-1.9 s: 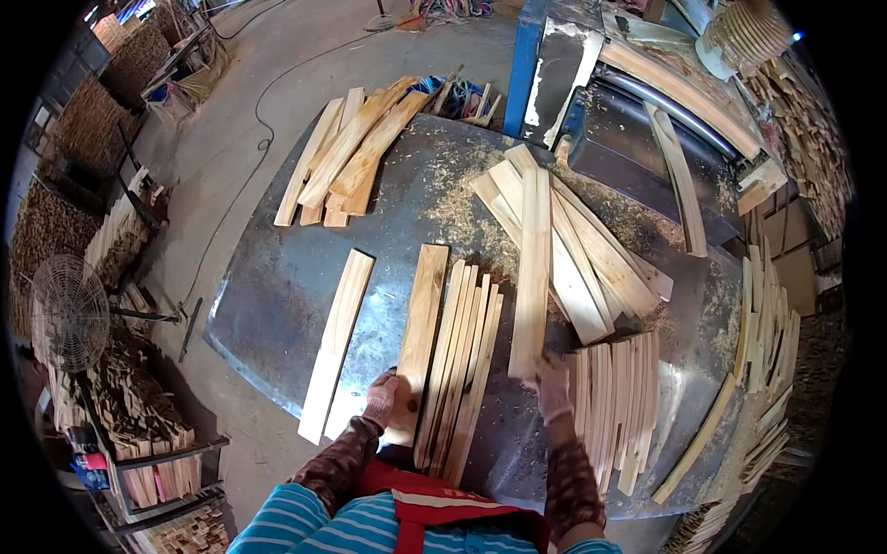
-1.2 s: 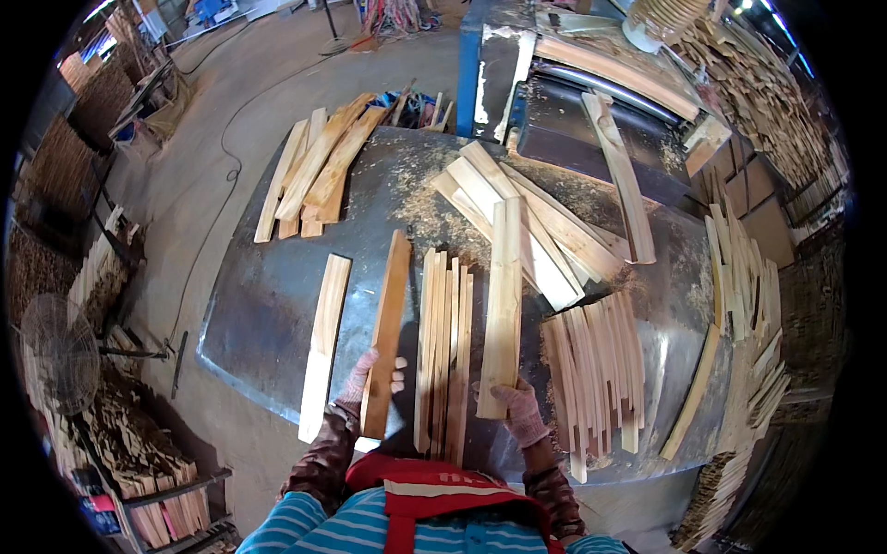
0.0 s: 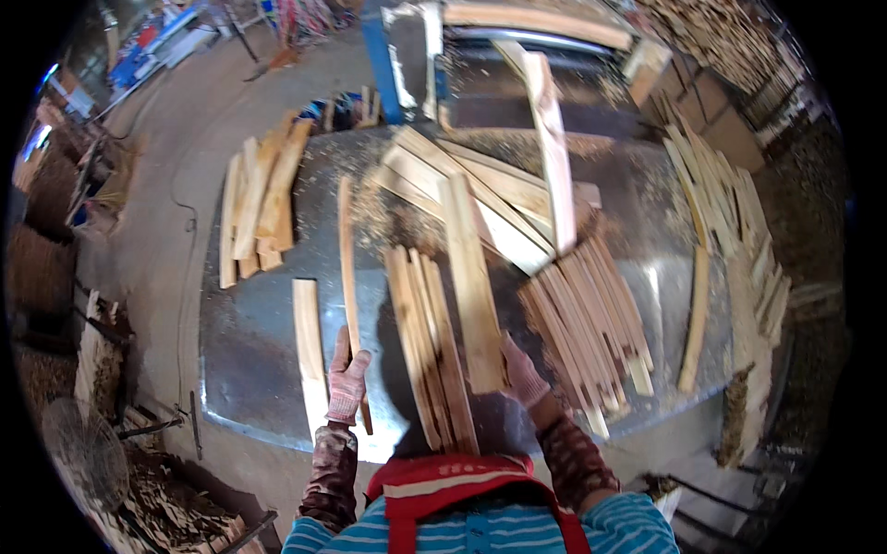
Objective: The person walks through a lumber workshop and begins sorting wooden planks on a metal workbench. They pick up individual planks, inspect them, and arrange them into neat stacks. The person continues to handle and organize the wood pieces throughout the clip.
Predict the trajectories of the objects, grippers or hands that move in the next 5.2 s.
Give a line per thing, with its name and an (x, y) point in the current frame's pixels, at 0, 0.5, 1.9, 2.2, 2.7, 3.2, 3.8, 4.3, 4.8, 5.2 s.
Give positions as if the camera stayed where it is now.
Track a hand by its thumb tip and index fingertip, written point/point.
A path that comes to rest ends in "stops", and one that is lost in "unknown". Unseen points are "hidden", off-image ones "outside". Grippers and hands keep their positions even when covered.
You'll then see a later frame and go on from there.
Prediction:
orange-brown wooden plank: (351, 302) (409, 353) hidden hidden hidden hidden hidden hidden hidden hidden
plank with a large dark knot: (552, 150) (552, 150) (365, 317) (368, 322) (371, 296) (336, 323) (302, 370) (298, 344) (372, 343) hidden
pale wooden plank: (513, 58) (513, 58) (529, 104) (522, 144) (356, 276) (339, 298) (318, 356) (313, 336) stops
whitish wooden plank: (482, 219) (482, 219) (482, 219) (482, 219) (482, 219) (449, 197) (426, 239) (395, 289) (406, 269) (388, 252)
left hand: (365, 353)/(348, 330) (430, 344)/(408, 316) (366, 322)/(380, 306) (352, 313)/(377, 308) (383, 321)/(389, 311) (363, 342)/(351, 323) (320, 395)/(307, 380) (306, 359)/(316, 356) (379, 357)/(375, 352) (404, 299)/(391, 281)
right hand: (501, 340)/(478, 342) (508, 325)/(475, 326) (547, 209)/(556, 182) (528, 248)/(538, 214) (400, 400)/(414, 362) (510, 266)/(527, 223) (490, 310)/(502, 279) (476, 377)/(494, 335) (479, 364)/(499, 320) (449, 359)/(470, 317)

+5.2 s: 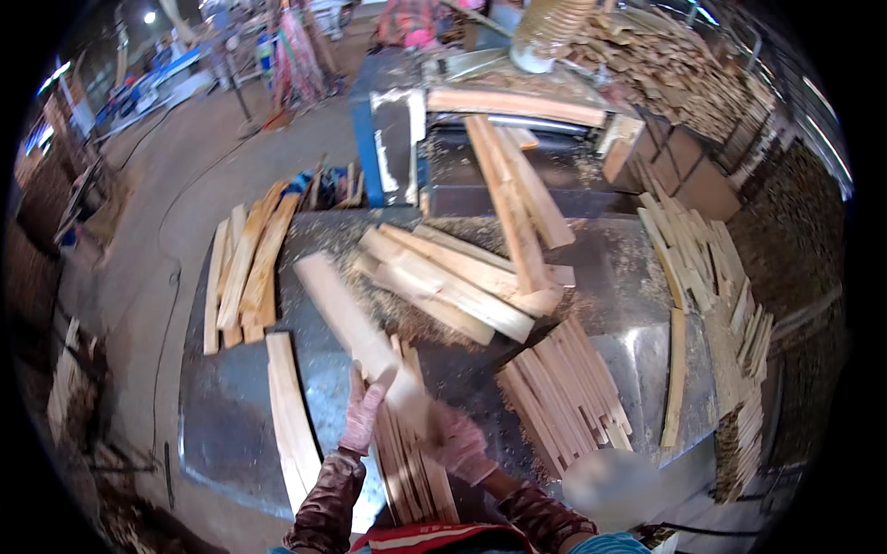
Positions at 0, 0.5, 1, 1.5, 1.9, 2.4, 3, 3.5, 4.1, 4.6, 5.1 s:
whitish wooden plank: (363, 343) (286, 412) (279, 426) (286, 442) (286, 442) (286, 442) (286, 442) (286, 442) (286, 442) hidden hidden
tan streaked plank: (507, 205) (497, 230) (487, 221) (505, 296) (654, 393) (672, 374) (687, 386) stops
pale knotty plank: (535, 187) (535, 187) (535, 187) (535, 187) (535, 187) (535, 187) (576, 211) (541, 330) (337, 458) (289, 454) (298, 438)
pale wooden plank: (521, 137) (521, 137) (521, 137) (521, 137) (521, 137) (521, 137) (521, 137) (538, 301) (454, 426) (432, 438) hidden
light knotty plank: hidden hidden hidden (544, 165) (544, 165) (544, 165) (544, 165) (544, 165) (544, 165) (544, 165) (514, 224)
left hand: (379, 385)/(366, 366) (317, 451)/(302, 445) (289, 461)/(273, 456) (401, 443)/(378, 434) (376, 441)/(350, 424) (495, 335)/(462, 314) (507, 259)/(504, 260) (518, 364)/(514, 354) (345, 461)/(339, 451) (288, 486)/(289, 483) (370, 376)/(354, 357)
right hand: (424, 439)/(443, 400) (519, 261)/(537, 233) (484, 303)/(519, 276) (515, 384)/(524, 354) (623, 442)/(638, 435) (653, 433)/(675, 418) (598, 304)/(599, 284) (502, 356)/(524, 321) (475, 479)/(478, 459) (532, 366)/(563, 344) (520, 297)/(533, 291)

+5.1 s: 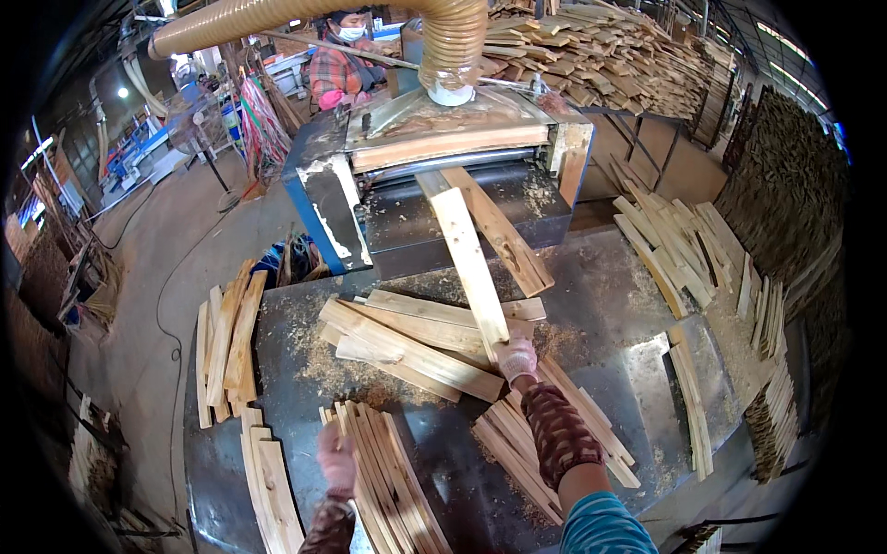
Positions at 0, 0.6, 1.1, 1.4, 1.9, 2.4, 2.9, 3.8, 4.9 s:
light knotty plank: (471, 270) (375, 378) (288, 508) (294, 514) stops
orange-tan knotty plank: (499, 231) (494, 234) (521, 373) (442, 455) (346, 471) (363, 474) hidden hidden hidden
gray weathered plank: (431, 183) (431, 183) (431, 183) (431, 183) (431, 183) (440, 267) (353, 444) (225, 354) (225, 354)
golden-tan plank: hidden hidden hidden hidden hidden hidden (372, 246) (372, 246) (364, 301)
left hand: (351, 441)/(333, 424) (390, 420)/(387, 411) (303, 542)/(293, 543) (366, 494)/(358, 478) (348, 476)/(353, 481) (369, 486)/(353, 483) (322, 464)/(328, 454) (255, 429)/(266, 431) (319, 432)/(325, 425)
right hand: (493, 344)/(508, 333) (522, 305)/(529, 276) (545, 444)/(540, 457) (465, 513)/(464, 511) (504, 345)/(533, 301) (468, 333)/(472, 343) (447, 508)/(442, 503) (492, 457)/(481, 460) (457, 328)/(454, 324)

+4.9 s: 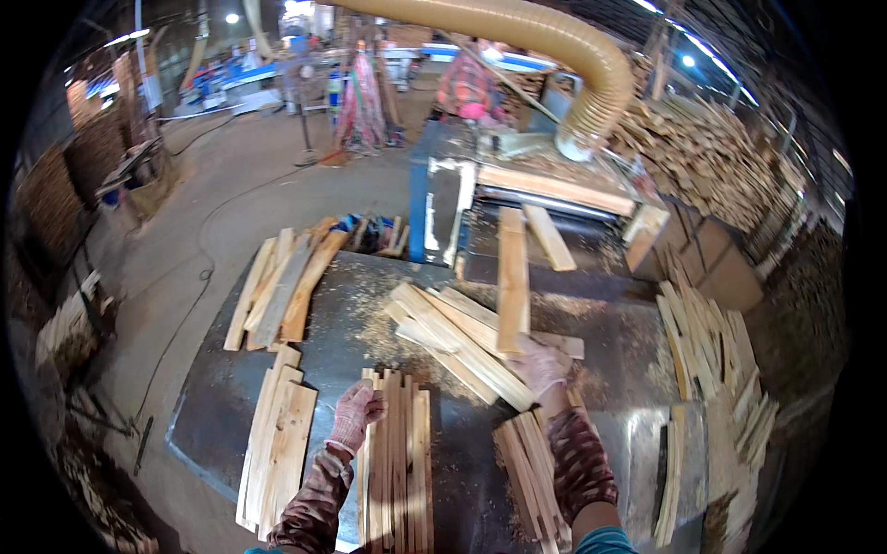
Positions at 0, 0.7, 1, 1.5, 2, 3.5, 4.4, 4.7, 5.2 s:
golden-tan plank: (513, 280) (453, 338) (420, 356) (336, 404) (294, 452) hidden hidden hidden hidden
pale wooden plank: (549, 237) (549, 237) (551, 255) (494, 327) (480, 420) (275, 456) stops
light grained plank: hidden hidden hidden (447, 337) hidden (447, 334) (361, 401) (368, 390) (366, 390)
tan wooden plank: hidden hidden hidden (525, 260) (525, 260) (525, 260) (525, 260) (535, 279) (516, 321)
left hand: (368, 388)/(372, 384) (446, 400)/(442, 383) (396, 386)/(408, 392) (347, 427)/(367, 418) (288, 484)/(277, 486) (276, 461)/(266, 460) (374, 429)/(390, 426) (373, 419)/(396, 416) (361, 415)/(390, 406)
right hand: (524, 338)/(518, 335) (545, 351)/(555, 336) (556, 319)/(576, 298) (502, 408)/(537, 379) (516, 495)/(547, 476) (498, 389)/(517, 371) (571, 387)/(555, 392) (596, 354)/(573, 344) (579, 359)/(547, 353)

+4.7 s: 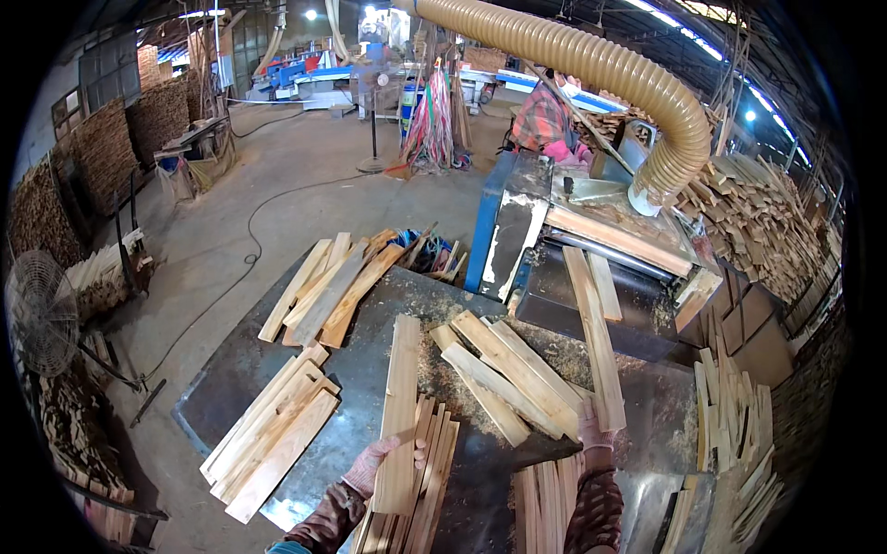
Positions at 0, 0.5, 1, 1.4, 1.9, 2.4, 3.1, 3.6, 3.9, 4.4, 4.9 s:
light grained plank: (398, 413) (397, 413) (387, 429) (305, 433) (297, 446) stops
tan wooden plank: (596, 337) (590, 386) (445, 497) (457, 481) (410, 432) (347, 447) (377, 454) (378, 444) stops
cream wooden plank: (604, 287) (604, 287) (604, 287) (604, 287) (604, 287) (565, 342) (548, 357) (477, 404) (484, 406) (418, 411) (380, 448)
pale wooden plank: hidden (608, 301) (608, 301) (608, 301) (608, 301) (608, 301) (608, 301) (608, 301) (604, 345) (494, 457) (367, 470)
left hand: (396, 442)/(420, 443) (387, 438)/(417, 433) (369, 447)/(402, 455) (276, 474)/(273, 468) (418, 442)/(443, 443) (350, 475)/(344, 468) (404, 444)/(384, 426) (433, 463)/(441, 462) (435, 465)/(447, 466) (400, 475)/(393, 451) (414, 477)/(408, 463)
right hand: (625, 412)/(605, 398) (612, 416)/(582, 406) (502, 514)/(470, 496) (491, 518)/(463, 503) (424, 515)/(413, 505) (577, 424)/(572, 426) (542, 411)/(542, 408) (611, 432)/(580, 427) (599, 404)/(589, 397) (515, 503)/(503, 500) (420, 509)/(428, 499)

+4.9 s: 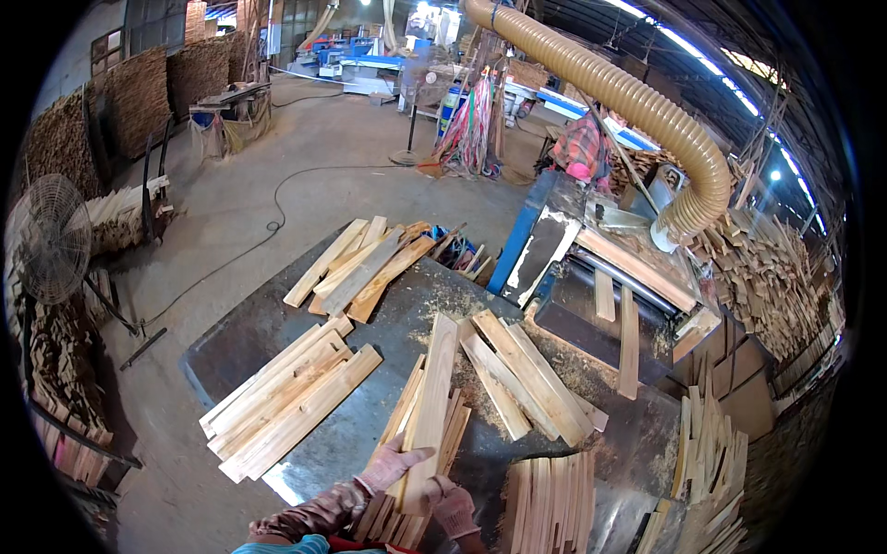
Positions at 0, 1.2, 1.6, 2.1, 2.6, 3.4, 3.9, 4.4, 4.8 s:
tan wooden plank: (629, 342) (629, 342) (627, 343) (614, 333) (594, 387) (575, 444) (572, 463) (509, 450) (432, 374)
long pinkish-tan plank: (604, 295) (604, 295) (604, 295) (604, 295) (604, 295) (604, 295) (604, 295) (582, 364) (575, 373)
left hand: (430, 452)/(422, 439) (362, 323)/(364, 317) (359, 312)/(354, 305) (339, 328)/(337, 313) (293, 365)/(279, 367) (338, 427)/(336, 390) (364, 388)/(360, 358) (452, 485)/(463, 471) (383, 398)/(396, 391)
right hand: (427, 484)/(434, 478) (621, 475)/(633, 474) (629, 432)/(619, 431) (591, 421)/(591, 421) (565, 468)/(559, 466) (541, 495)/(530, 490) (506, 519)/(493, 513) (512, 435)/(532, 428) (528, 419)/(517, 421)

